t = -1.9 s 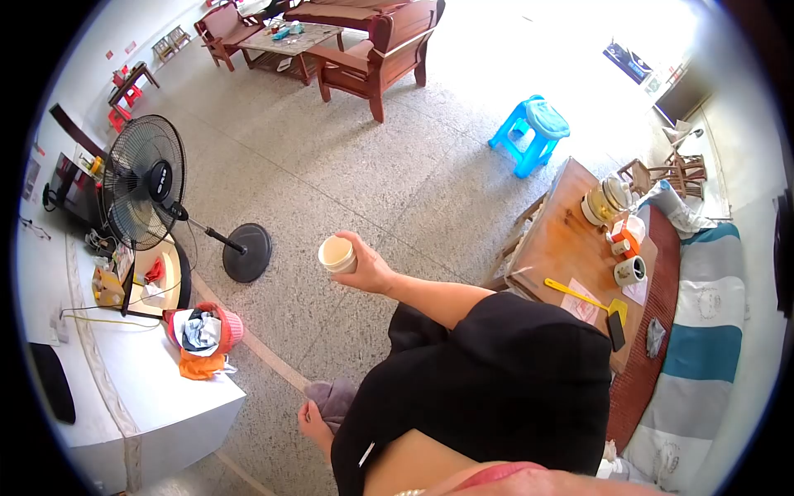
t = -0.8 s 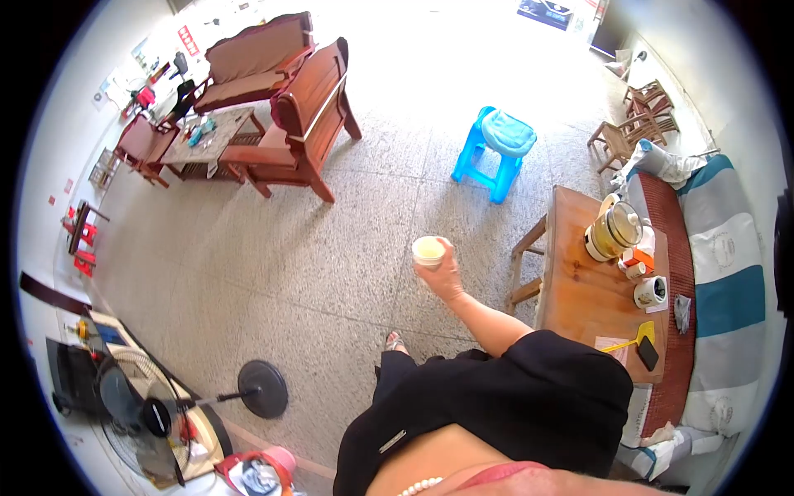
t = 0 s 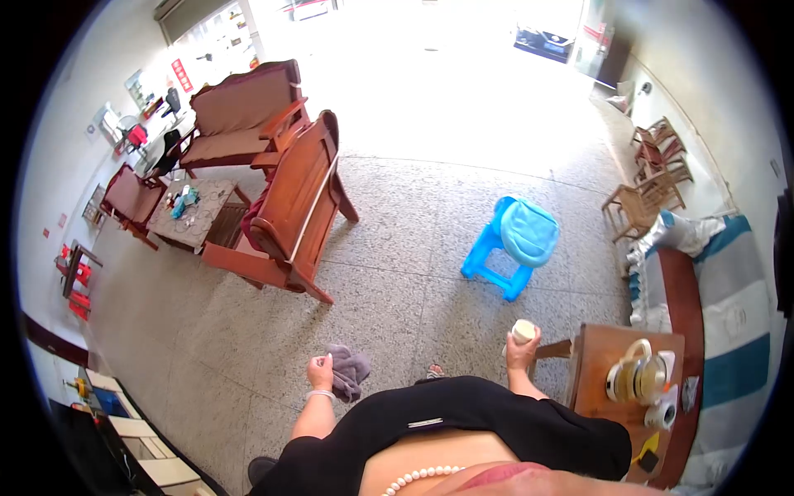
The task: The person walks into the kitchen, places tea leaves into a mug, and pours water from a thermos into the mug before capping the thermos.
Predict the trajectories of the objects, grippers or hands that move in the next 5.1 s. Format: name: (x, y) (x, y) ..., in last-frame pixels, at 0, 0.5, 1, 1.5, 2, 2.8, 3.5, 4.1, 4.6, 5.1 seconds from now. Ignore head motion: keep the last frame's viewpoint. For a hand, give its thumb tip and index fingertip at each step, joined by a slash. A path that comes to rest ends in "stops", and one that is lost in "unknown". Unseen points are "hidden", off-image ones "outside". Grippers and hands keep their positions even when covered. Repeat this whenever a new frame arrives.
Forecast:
stack of paper cups: (522, 332) (493, 190) (513, 158) (518, 96) (543, 103) (551, 69) (557, 68) (549, 47) (555, 50) (556, 45)
gray-purple cloth: (349, 371) (338, 343) (380, 151) (403, 153) (441, 92) (470, 86) (498, 50) (495, 58) (510, 37) (513, 44)
left hand: (329, 355)/(324, 359) (323, 339)/(322, 348) (377, 141)/(371, 146) (395, 145)/(389, 152) (439, 84)/(434, 88) (465, 80)/(461, 83) (497, 46)/(494, 49) (489, 54)/(487, 56) (508, 35)/(506, 36) (509, 41)/(507, 43)
right hand: (510, 334)/(537, 326) (481, 192)/(502, 183) (506, 160)/(523, 155) (512, 97)/(525, 93) (537, 103)/(549, 101) (546, 69)/(554, 68) (553, 68)/(560, 67) (547, 47)/(552, 46) (552, 51)/(558, 49) (553, 45)/(558, 44)

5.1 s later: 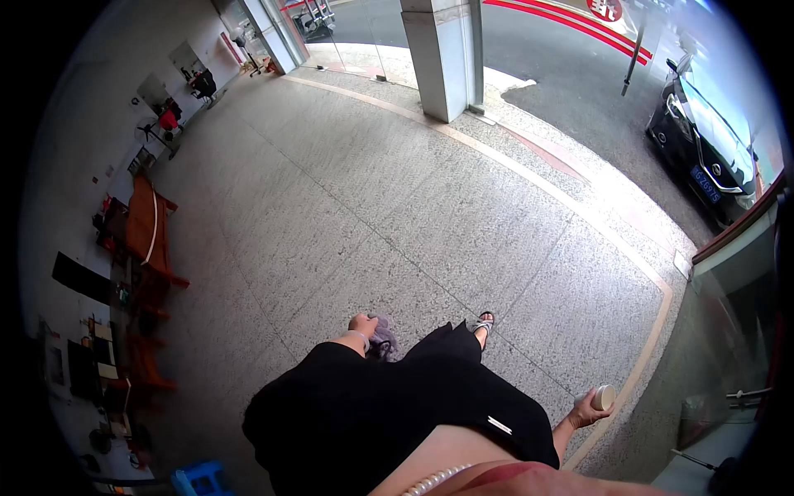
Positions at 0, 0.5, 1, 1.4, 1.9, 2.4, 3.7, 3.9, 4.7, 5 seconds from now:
stack of paper cups: (602, 398) (602, 405) (701, 170) (663, 210) (613, 218) (527, 233) (160, 416) (150, 407) (123, 405) (120, 406)
gray-purple cloth: (382, 339) (499, 229) (491, 272) (508, 283) hidden hidden (175, 421) (157, 410) (128, 408) (123, 409)
left hand: (381, 317)/(373, 320) (500, 210)/(492, 209) (484, 258)/(476, 264) (497, 272)/(491, 278) (457, 343)/(451, 346) (420, 405)/(417, 407) (163, 413)/(163, 416) (148, 404)/(150, 407) (122, 402)/(124, 403) (119, 404)/(120, 402)
right hand: (594, 390)/(613, 402) (597, 398)/(610, 411) (702, 173)/(707, 167) (663, 212)/(670, 206) (608, 222)/(622, 213) (522, 242)/(541, 220) (161, 419)/(153, 414) (153, 408)/(151, 406) (123, 402)/(125, 404) (119, 401)/(123, 405)

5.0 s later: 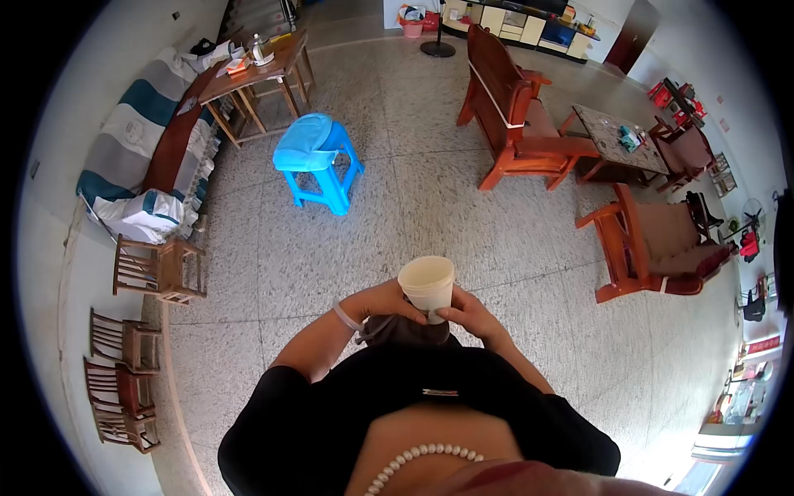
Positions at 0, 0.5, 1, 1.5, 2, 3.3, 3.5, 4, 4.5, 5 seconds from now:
stack of paper cups: (427, 286) (399, 191) (409, 113) (386, 68) (388, 45) (408, 16) stops
gray-purple cloth: (403, 331) (415, 173) (397, 72) (398, 30) (379, 10) outside outside outside outside outside
left hand: (426, 324)/(442, 292) (420, 155)/(413, 144) (407, 63)/(405, 61) (401, 24)/(392, 23) (382, 8)/(378, 8) outside outside outside outside outside
right hand: (439, 311)/(431, 283) (415, 146)/(416, 133) (403, 56)/(405, 53) (394, 23)/(397, 21) (383, 4)/(383, 6) outside outside outside (404, 7)/(406, 8) outside

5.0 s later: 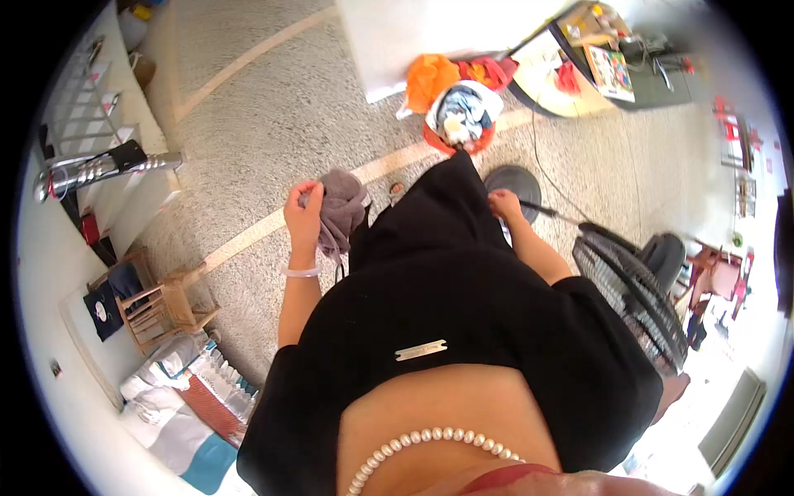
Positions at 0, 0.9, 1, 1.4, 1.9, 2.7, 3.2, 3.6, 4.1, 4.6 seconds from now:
gray-purple cloth: (341, 211) (224, 50) (211, 67) (154, 59) outside hidden hidden hidden hidden hidden
left hand: (319, 187)/(317, 186) (231, 44)/(193, 52) (209, 55)/(193, 61) (143, 59)/(145, 61) (170, 2)/(173, 3) unknown
right hand: (489, 197)/(487, 197) (232, 36)/(226, 54) (208, 53)/(206, 73) (160, 45)/(162, 58) outside outside unknown

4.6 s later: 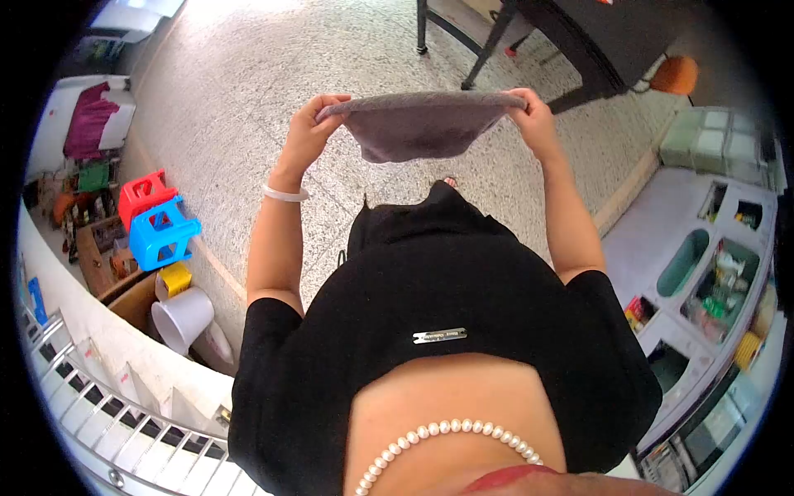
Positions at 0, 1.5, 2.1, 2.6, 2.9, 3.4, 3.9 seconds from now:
gray-purple cloth: (419, 124) outside outside outside hidden hidden hidden
left hand: (344, 113)/(344, 105) outside outside unknown
right hand: (507, 104)/(507, 95) outside outside unknown

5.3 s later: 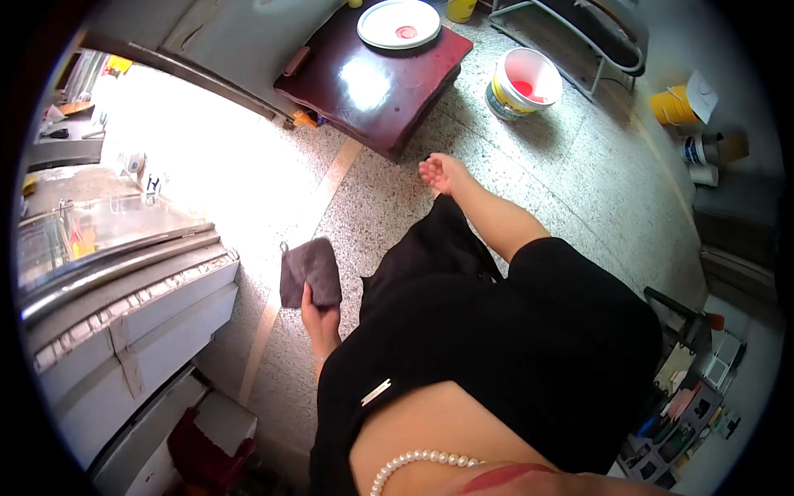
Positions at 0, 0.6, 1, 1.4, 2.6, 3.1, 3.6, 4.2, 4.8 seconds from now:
gray-purple cloth: (310, 274) (346, 208) (356, 173) (366, 135) (323, 144) (225, 206) (156, 182) (132, 136) hidden
white bucket lid with red cap: (398, 24) (398, 24) (416, 24) (506, 34) (525, 71) (525, 71) hidden hidden hidden
left hand: (307, 284)/(317, 275) (346, 213)/(356, 216) (355, 176)/(366, 184) (366, 134)/(368, 146) (312, 145)/(313, 147) (212, 217)/(218, 211) (163, 176)/(159, 177) (128, 193)/(131, 191) (99, 151)/(102, 151)
right hand: (430, 155)/(427, 161) (421, 39)/(426, 49) (436, 36)/(437, 39) (519, 56)/(517, 58) (387, 109)/(386, 113) (227, 183)/(226, 172) (156, 167)/(159, 181) (129, 130)/(132, 128) (175, 82)/(179, 78)

